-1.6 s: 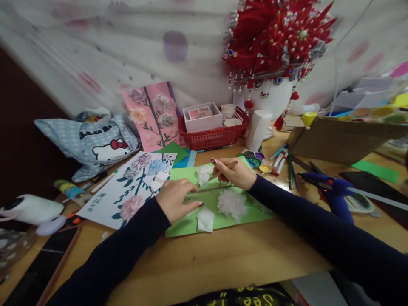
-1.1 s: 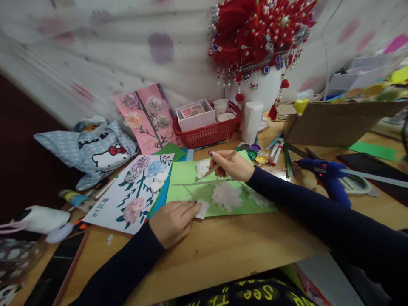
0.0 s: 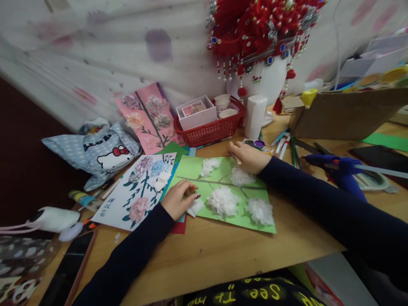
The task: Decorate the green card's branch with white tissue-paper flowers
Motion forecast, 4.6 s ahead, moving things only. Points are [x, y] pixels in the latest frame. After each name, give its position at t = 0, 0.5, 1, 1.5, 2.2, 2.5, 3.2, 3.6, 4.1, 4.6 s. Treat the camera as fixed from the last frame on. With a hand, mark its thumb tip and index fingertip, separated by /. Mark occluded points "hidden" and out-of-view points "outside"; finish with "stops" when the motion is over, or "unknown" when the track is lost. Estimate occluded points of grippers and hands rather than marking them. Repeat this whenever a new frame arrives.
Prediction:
wooden pointed stick tool: hidden [237, 149] [226, 162] [226, 159] [229, 165] [228, 165] [218, 168] [214, 165] [222, 161] [220, 167]
small stack of white tissue squares: [196, 206] [191, 209] [188, 207] stops
thin white tissue piece: hidden hidden [191, 194] [202, 189] [211, 173] [210, 170] [203, 171] [203, 171] hidden hidden
left hand: [196, 194]/[197, 192] [193, 200]/[191, 199] [188, 189]/[190, 188] [197, 186]/[195, 185] [208, 174]/[208, 174] [207, 174]/[207, 174] [207, 189]/[202, 165] [206, 190]/[202, 168] [207, 190]/[202, 167] [188, 190]/[189, 188]
right hand: [233, 156]/[229, 155] [223, 140]/[218, 155] [215, 156]/[225, 166] [213, 158]/[222, 168] [220, 155]/[224, 168] [216, 163]/[223, 172] [208, 165]/[216, 171] [204, 163]/[212, 169] [212, 154]/[219, 163] [211, 156]/[216, 169]

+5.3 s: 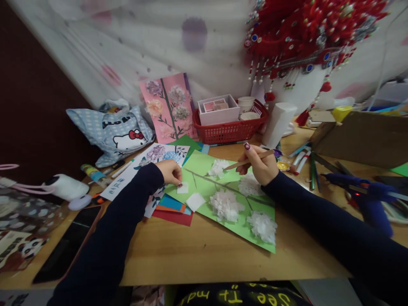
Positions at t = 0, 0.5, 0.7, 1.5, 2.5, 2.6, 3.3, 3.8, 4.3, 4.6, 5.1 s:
wooden pointed stick tool: [249, 160] [241, 165] [241, 161] [238, 175] [245, 167] [244, 166] [241, 167] [244, 163] [227, 183] [252, 162] [245, 169]
thin white tissue piece: [183, 188] [203, 174] [208, 171] [225, 174] [220, 169] [215, 166] [217, 174] [205, 164] [205, 172] [215, 176] [221, 175]
thin white tissue piece: hidden hidden hidden hidden hidden hidden hidden [223, 165] [209, 176] [203, 196] [203, 196]
left hand: [181, 186]/[179, 185] [198, 176]/[199, 167] [203, 175]/[203, 170] [227, 187]/[216, 181] [219, 163]/[210, 165] [215, 160]/[206, 162] [213, 171]/[207, 168] [202, 165]/[194, 160] [201, 169]/[200, 158] [210, 175]/[209, 169] [217, 176]/[215, 171]
right hand: [246, 146]/[242, 162] [235, 154]/[235, 168] [239, 152]/[231, 161] [227, 177]/[224, 184] [234, 166]/[228, 172] [233, 166]/[226, 174] [230, 171]/[228, 176] [232, 165]/[230, 170] [220, 184]/[216, 188] [244, 150]/[243, 166] [239, 157]/[240, 174]

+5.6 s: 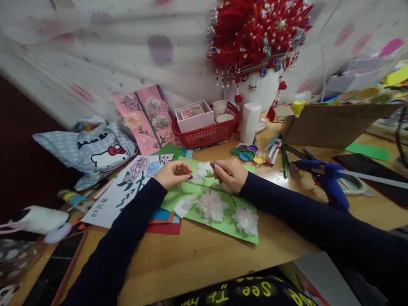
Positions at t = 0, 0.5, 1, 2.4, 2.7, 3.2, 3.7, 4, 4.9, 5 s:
wooden pointed stick tool: [221, 173] [218, 178] [215, 175] [202, 167] [201, 167] [204, 165] [204, 167] [213, 154] [210, 161] [212, 160]
left hand: [192, 179]/[189, 173] [200, 177]/[199, 173] [190, 177]/[192, 170] [193, 179]/[193, 170] [192, 179]/[193, 171] [192, 179]/[192, 171] [191, 179]/[193, 170] [190, 181]/[193, 170] [189, 206]/[189, 195] [188, 214]/[189, 196]
right hand: [211, 166]/[218, 180] [211, 168]/[218, 183] [204, 173]/[210, 178] [189, 163]/[202, 174] [189, 163]/[203, 174] [193, 161]/[204, 172] [191, 163]/[203, 173] [197, 151]/[207, 165] [199, 157]/[206, 168] [199, 157]/[208, 168]

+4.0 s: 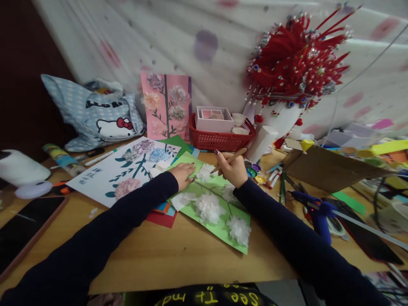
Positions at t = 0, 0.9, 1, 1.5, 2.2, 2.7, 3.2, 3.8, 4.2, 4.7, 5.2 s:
wooden pointed stick tool: [229, 161] [221, 166] [222, 165] [222, 165] [222, 170] [217, 171] [221, 170] [233, 169] [247, 166] [238, 179] [283, 169]
thin white tissue piece: [189, 197] [191, 197] [191, 197] [203, 179] [207, 176] [205, 176] hidden hidden hidden hidden hidden
left hand: [191, 179]/[196, 169] [189, 203]/[190, 192] [186, 210]/[191, 193] [201, 179]/[197, 180] [203, 177]/[204, 173] [195, 183]/[196, 170] [190, 175]/[188, 165] [185, 169]/[174, 159] [167, 156]/[163, 156] [170, 176]/[169, 170] [183, 158]/[187, 157]
right hand: [215, 153]/[217, 169] [212, 159]/[214, 172] [212, 158]/[216, 172] [212, 159]/[216, 173] [211, 164]/[215, 176] [208, 167]/[213, 178] [210, 164]/[214, 176] [224, 156]/[219, 171] [235, 154]/[229, 153] [233, 175]/[231, 177] [276, 150]/[258, 163]

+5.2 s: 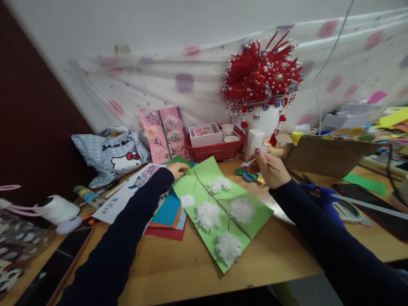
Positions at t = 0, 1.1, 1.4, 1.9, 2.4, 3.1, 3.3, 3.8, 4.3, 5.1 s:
wooden pointed stick tool: [268, 165] [280, 172] [250, 185] [238, 201] [233, 202] [236, 206] [233, 209] [231, 209] [235, 204] [236, 211]
green card with branch and white flowers: [220, 208] [220, 222] stops
small stack of white tissue squares: [187, 201] [187, 201] [186, 200] [187, 195] [209, 201] [208, 207] [206, 213] [205, 209] [205, 196] [208, 203]
left hand: [184, 174]/[188, 173] [181, 190]/[179, 191] [184, 196]/[180, 196] [187, 191]/[183, 183] [212, 205]/[207, 195] [213, 210]/[201, 207] [216, 219]/[203, 213] [216, 219]/[203, 212] [204, 208]/[214, 199] [207, 205]/[208, 203]
right hand: [255, 150]/[248, 164] [273, 155]/[256, 158] [239, 173]/[232, 180] [222, 193]/[217, 195] [215, 204]/[222, 201] [217, 206]/[226, 206] [214, 211]/[223, 209] [212, 212]/[222, 210] [214, 202]/[226, 201] [217, 207]/[228, 206]

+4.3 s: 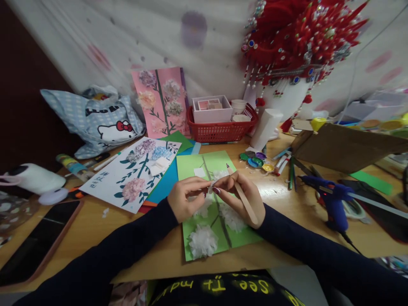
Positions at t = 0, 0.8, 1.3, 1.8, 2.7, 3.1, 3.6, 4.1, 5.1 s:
wooden pointed stick tool: [242, 196] [242, 203] [243, 204] [243, 202] [241, 203] [272, 180] [255, 182] [255, 181] [246, 186]
small stack of white tissue squares: [211, 186] [212, 191] [213, 195] [213, 192] [195, 167] [207, 171] [201, 207] stops
thin white tissue piece: [200, 172] [200, 172] [200, 172] [200, 172] [200, 172] [208, 183] [219, 198] [222, 198] [224, 179]
left hand: [205, 196]/[218, 187] [208, 192]/[209, 189] [215, 197]/[209, 197] [218, 201]/[214, 190] [194, 168]/[189, 166] [209, 172]/[205, 169] [219, 194]/[219, 194] [222, 193]/[222, 195] [218, 182]/[220, 181]
right hand: [218, 191]/[232, 191] [220, 196]/[233, 197] [219, 201]/[233, 200] [219, 197]/[232, 196] [220, 200]/[229, 200] [266, 161]/[252, 183] [236, 169]/[233, 184] [239, 167]/[235, 185] [230, 178]/[245, 191]

